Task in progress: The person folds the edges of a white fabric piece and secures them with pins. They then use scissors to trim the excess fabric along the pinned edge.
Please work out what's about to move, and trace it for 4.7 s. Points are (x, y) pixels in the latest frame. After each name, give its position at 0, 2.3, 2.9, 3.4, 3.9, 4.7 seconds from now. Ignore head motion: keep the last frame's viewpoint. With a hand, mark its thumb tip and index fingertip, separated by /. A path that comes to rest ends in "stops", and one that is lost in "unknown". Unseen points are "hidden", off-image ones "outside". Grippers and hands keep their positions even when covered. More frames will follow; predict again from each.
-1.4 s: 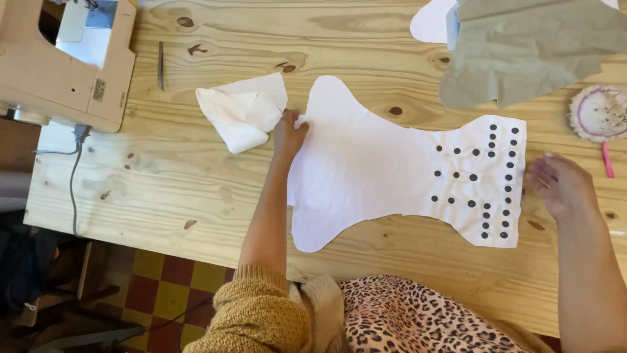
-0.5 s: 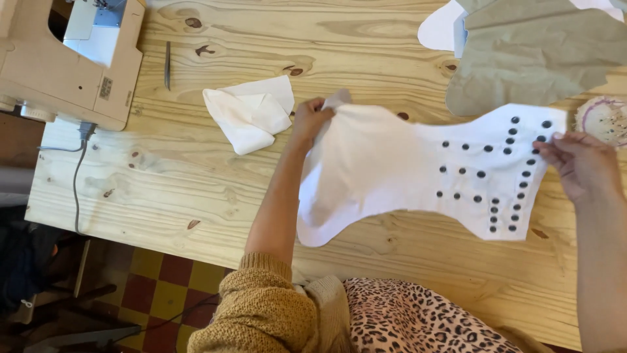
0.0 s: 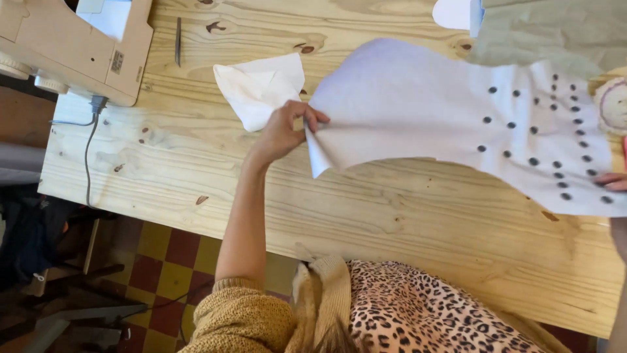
white fabric piece with black snaps: (451, 113) (295, 236) stops
plain white fabric piece: (260, 88) (283, 111) (401, 219) (441, 218) (417, 197) (424, 198)
left hand: (297, 138)/(312, 130) (283, 98)/(276, 89) (400, 182)/(405, 153) (433, 182)/(431, 145) (422, 161)/(418, 134) (494, 241)/(489, 225)
right hand: (618, 189)/(609, 187) (518, 176)/(526, 166) (470, 185)/(470, 173) (499, 158)/(509, 155) (419, 202)/(425, 195) (495, 228)/(480, 221)

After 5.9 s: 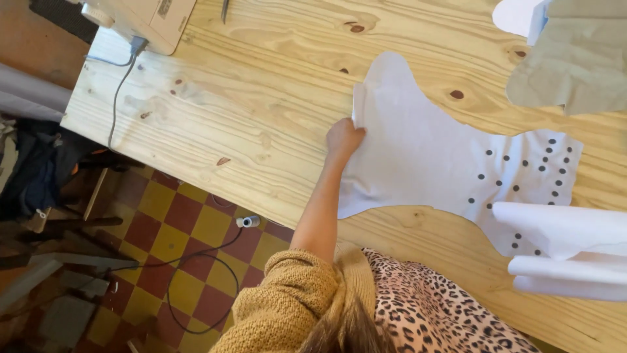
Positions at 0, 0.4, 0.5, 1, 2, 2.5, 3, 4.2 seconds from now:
white fabric piece with black snaps: (446, 165) (360, 82) (349, 92) (341, 91) stops
plain white fabric piece: hidden hidden (593, 235) (572, 232) (504, 193) (464, 182) (497, 176) (490, 170)
left hand: (364, 128)/(353, 128) (287, 39)/(273, 37) (318, 56)/(289, 42) (438, 176)/(458, 170) (526, 150)/(500, 176) (371, 83)/(364, 113) (359, 250)/(356, 245) (449, 266)/(436, 263)

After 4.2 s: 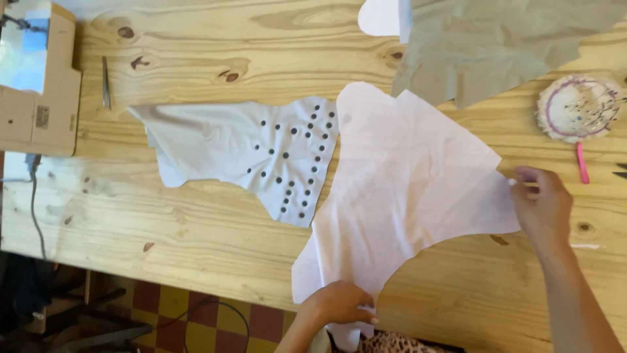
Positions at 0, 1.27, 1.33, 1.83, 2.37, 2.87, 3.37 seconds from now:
plain white fabric piece: (402, 191) (407, 196) (405, 195) (401, 201) (420, 220) (436, 214) (438, 203)
left hand: (374, 315)/(367, 307) (352, 312)/(338, 268) (342, 293)/(317, 262) (349, 288)/(332, 286) (429, 295)/(422, 280) (394, 134)/(392, 132) (382, 134)/(385, 128)
right hand: (521, 185)/(519, 171) (494, 159)/(501, 161) (497, 158)/(504, 162) (499, 163)/(503, 162) (496, 148)/(502, 151) (499, 143)/(503, 136) (507, 147)/(503, 141)

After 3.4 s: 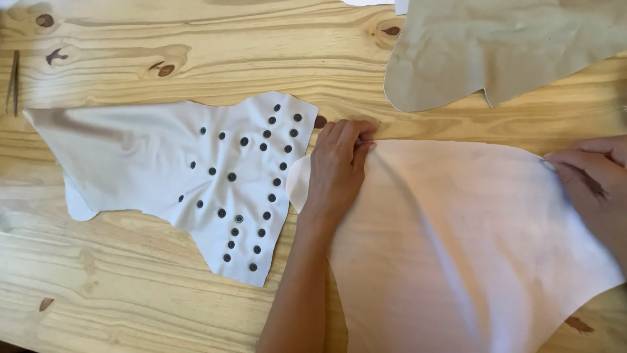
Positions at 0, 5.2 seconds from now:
plain white fabric piece: (456, 250) (431, 265)
left hand: (367, 144)/(371, 134) (351, 168)/(355, 177)
right hand: (560, 163)/(553, 154) (566, 205)/(557, 190)

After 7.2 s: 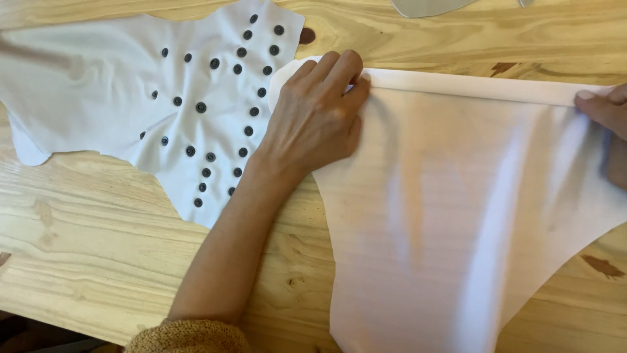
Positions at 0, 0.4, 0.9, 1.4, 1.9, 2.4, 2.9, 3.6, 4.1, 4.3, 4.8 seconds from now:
plain white fabric piece: (441, 201) (443, 213) (461, 217) (454, 223) (453, 221) (459, 222) (457, 222) (454, 225) (446, 227) (444, 229) (455, 223)
left hand: (352, 95)/(348, 96) (406, 74)/(436, 76) (555, 95)/(563, 84) (567, 109)/(564, 106) (547, 84)/(561, 96) (524, 66)/(541, 95) (501, 100)/(538, 111) (499, 105)/(551, 108) (505, 106)/(554, 109) (502, 106)/(550, 109) (524, 97)/(545, 109)
right hand: (577, 93)/(605, 120) (577, 119)/(604, 156) (604, 113)/(609, 118) (616, 101)/(613, 94) (585, 93)/(585, 91) (592, 87)/(585, 95) (590, 105)/(576, 106) outside/(613, 97) (624, 139)/outside (625, 126)/outside (600, 108)/(583, 104)

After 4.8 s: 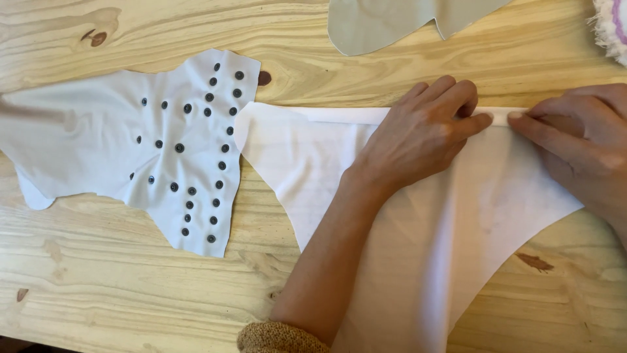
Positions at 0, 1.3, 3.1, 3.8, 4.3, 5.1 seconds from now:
sewing pin: hidden hidden hidden (507, 125) (514, 125) (525, 132)
left hand: (454, 115)/(470, 125) (483, 122)/(465, 119) (490, 127)/(475, 124) (487, 121)/(473, 119) (494, 125)/(497, 132) (506, 129)/(497, 131)
right hand: (528, 116)/(512, 114) (540, 115)/(512, 126) outside (531, 120)/(533, 123) (521, 126)/(527, 130) (534, 131)/(544, 128)

